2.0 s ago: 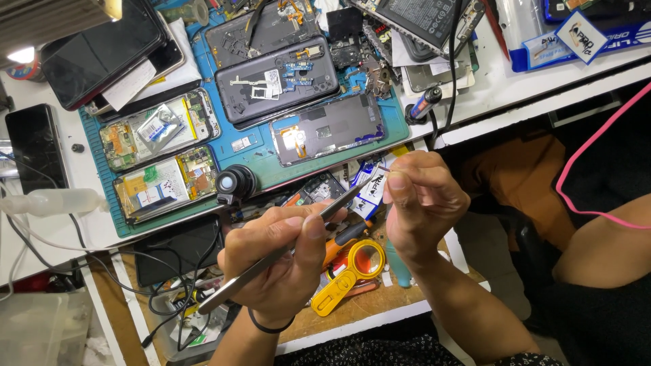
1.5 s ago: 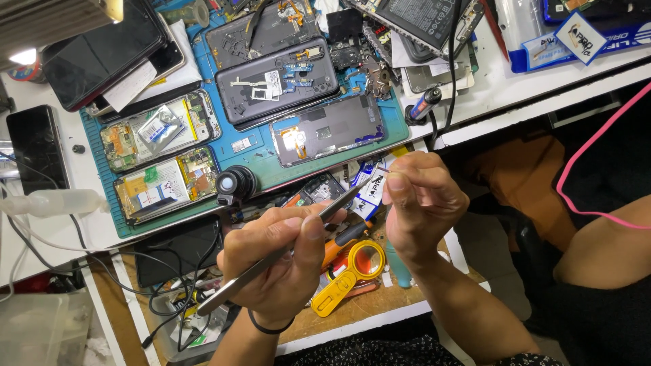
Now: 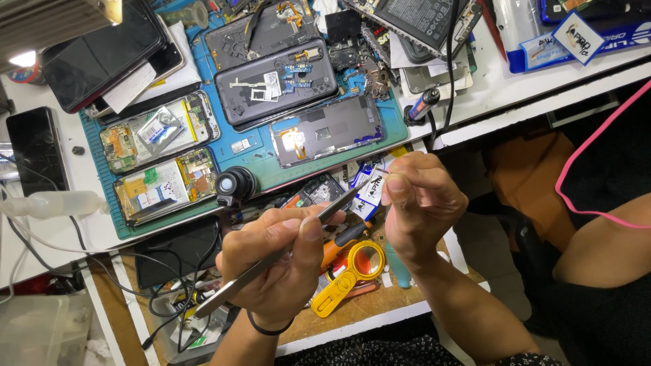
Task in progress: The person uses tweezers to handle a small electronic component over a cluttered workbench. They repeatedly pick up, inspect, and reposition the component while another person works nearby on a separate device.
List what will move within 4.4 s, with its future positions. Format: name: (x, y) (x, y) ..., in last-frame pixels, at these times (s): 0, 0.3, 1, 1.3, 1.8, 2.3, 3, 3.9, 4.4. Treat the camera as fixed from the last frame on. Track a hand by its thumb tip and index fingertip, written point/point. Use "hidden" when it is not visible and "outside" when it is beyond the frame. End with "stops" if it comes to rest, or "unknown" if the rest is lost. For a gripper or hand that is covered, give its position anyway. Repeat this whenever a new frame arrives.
curved metal tweezers: (283, 249) (282, 250) (277, 253) (262, 264) (252, 266) (240, 268) (336, 251) (321, 231) (288, 222)
tiny thin black electronic component: (384, 171) (383, 171) (383, 172) (379, 174) (390, 157) (395, 152) (398, 192) (379, 192) (364, 193)
left hand: (319, 226)/(290, 234) (317, 228)/(291, 233) (311, 229)/(280, 234) (290, 240)/(252, 247) (283, 244)/(247, 243) (257, 270)/(226, 256) (376, 265)/(357, 268) (375, 230)/(346, 242) (344, 215)/(304, 238)
right hand: (394, 179)/(397, 182) (393, 179)/(397, 182) (394, 179)/(396, 182) (392, 179)/(391, 186) (407, 161)/(402, 169) (409, 158)/(402, 167) (400, 207)/(405, 211) (379, 231)/(386, 200) (363, 212)/(365, 211)

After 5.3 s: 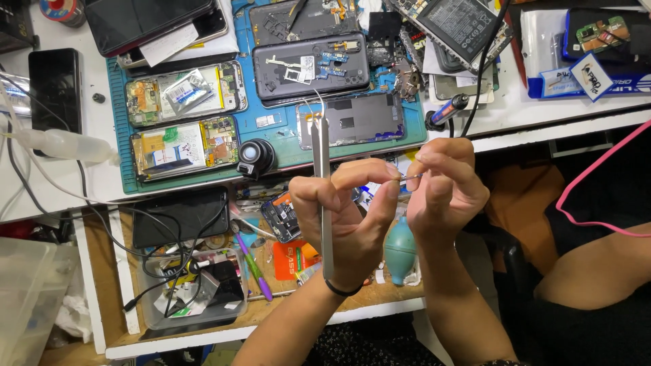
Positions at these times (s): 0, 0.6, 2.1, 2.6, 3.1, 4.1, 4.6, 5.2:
curved metal tweezers: (324, 187) (329, 181) (316, 182) (271, 226) (244, 264) (303, 185) (338, 216) (363, 210)
tiny thin black electronic component: (409, 177) (411, 178) (431, 165) (435, 151) (434, 149) (420, 149) (421, 153) (422, 156)
left hand: (389, 186)/(337, 205) (395, 180)/(345, 200) (330, 198)/(341, 204) (239, 317)/(272, 210) (235, 304)/(242, 224) (308, 200)/(321, 172) (351, 223)/(346, 194) (366, 221)/(369, 213)
right hand: (440, 183)/(420, 163) (431, 181)/(419, 175) (450, 168)/(439, 163) (454, 153)/(443, 151) (454, 151)/(444, 149) (437, 147)/(429, 145) (437, 155)/(428, 156) (438, 160)/(429, 159)

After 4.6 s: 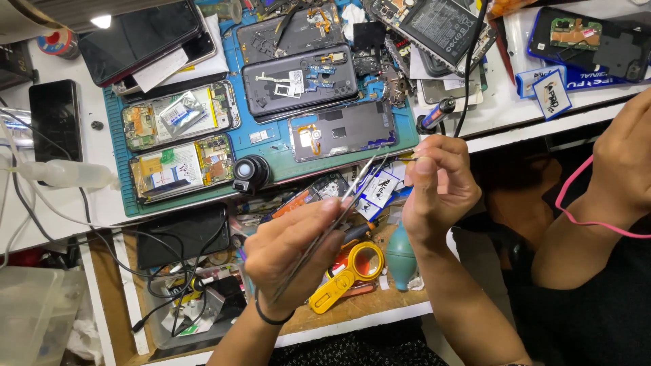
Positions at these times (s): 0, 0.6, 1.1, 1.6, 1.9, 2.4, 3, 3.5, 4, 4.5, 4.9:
curved metal tweezers: (325, 229) (350, 221) (355, 222) (359, 219) (287, 217) (292, 252) (317, 238) (315, 236) (315, 242) (318, 245) (321, 245)
tiny thin black electronic component: (407, 159) (407, 162) (402, 166) (403, 167) (398, 166) (398, 165) (399, 163) (399, 167) stops
left hand: (339, 234)/(331, 206) (355, 231)/(356, 223) (361, 240)/(362, 233) (367, 243)/(364, 230) (288, 235)/(295, 213) (333, 226)/(329, 204) (360, 206)/(351, 197) (357, 202)/(351, 195) (359, 206)/(354, 199) stops
right hand: (422, 160)/(415, 161) (423, 165)/(415, 165) (418, 167)/(411, 169) (417, 169)/(411, 168) (413, 168)/(407, 167) (413, 166)/(407, 169) (416, 165)/(409, 168) (413, 169)/(409, 168) stops

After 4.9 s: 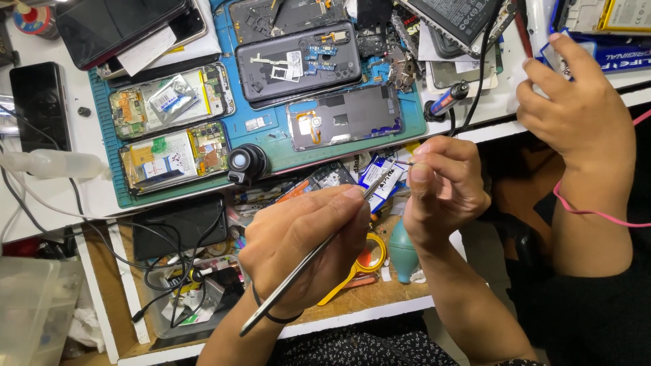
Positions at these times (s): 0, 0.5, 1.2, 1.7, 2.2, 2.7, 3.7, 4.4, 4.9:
curved metal tweezers: (317, 251) (317, 251) (309, 260) (363, 166) (489, 19) (502, 8) (509, 10) hidden hidden
tiny thin black electronic component: (403, 164) (402, 165) (403, 165) (582, 131) (525, 107) (496, 99) stops
left hand: (363, 209)/(356, 202) (364, 205)/(354, 199) (359, 212)/(352, 202) (405, 152)/(408, 141) (499, 58)/(485, 56) (506, 41)/(491, 43) (503, 38)/(484, 34) (489, 31)/(522, 12) (485, 37)/(527, 11)
right hand: (420, 167)/(416, 164) (418, 168)/(414, 165) (419, 171)/(414, 166) (606, 146)/(581, 138) (544, 116)/(527, 105) (516, 105)/(507, 86) (515, 105)/(505, 83) (512, 106)/(502, 100) (511, 106)/(498, 104)

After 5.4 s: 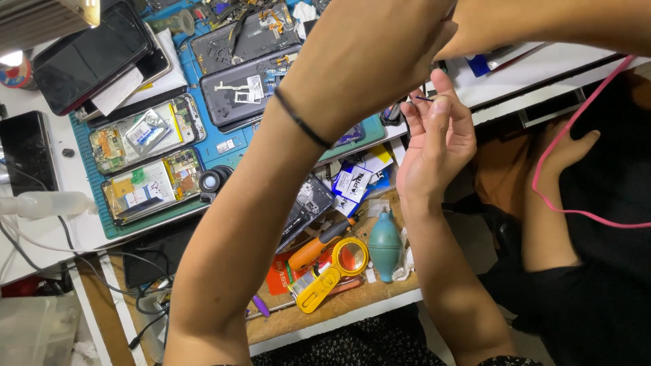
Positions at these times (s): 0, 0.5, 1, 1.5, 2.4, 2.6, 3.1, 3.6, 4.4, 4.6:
curved metal tweezers: hidden (219, 180) (210, 269) (220, 252) (221, 252) (221, 253) (221, 256) (221, 257) (173, 258) (157, 283)
tiny thin black electronic component: (424, 99) (362, 135) (293, 164) (298, 168) (297, 176) (297, 176) (296, 178) (294, 177) (326, 143) (331, 142)
right hand: (440, 102)/(434, 96) (378, 136)/(375, 134) (306, 165)/(308, 163) (310, 172)/(313, 168) (305, 182)/(313, 176) (306, 181)/(313, 176) (305, 183)/(312, 177) (304, 182)/(309, 177) (338, 143)/(338, 142) (344, 142)/(342, 144)

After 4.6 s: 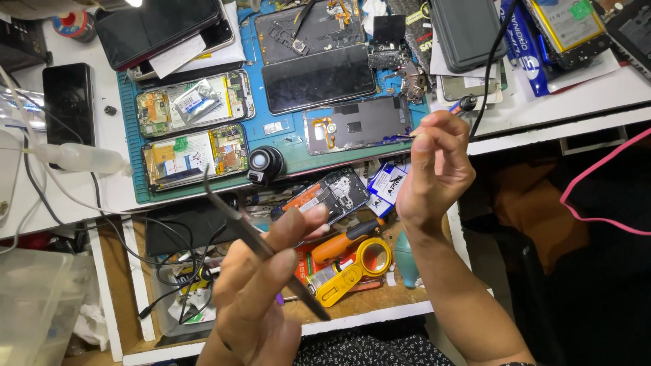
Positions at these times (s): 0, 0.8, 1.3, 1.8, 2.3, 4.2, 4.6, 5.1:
curved metal tweezers: (262, 247) (332, 198) stops
tiny thin black electronic component: (405, 136) (379, 152) (375, 159) stops
left hand: (281, 311)/(294, 261) (341, 198)/(340, 193) stops
right hand: (420, 138)/(415, 140) (391, 150)/(387, 149) (386, 158)/(384, 156) stops

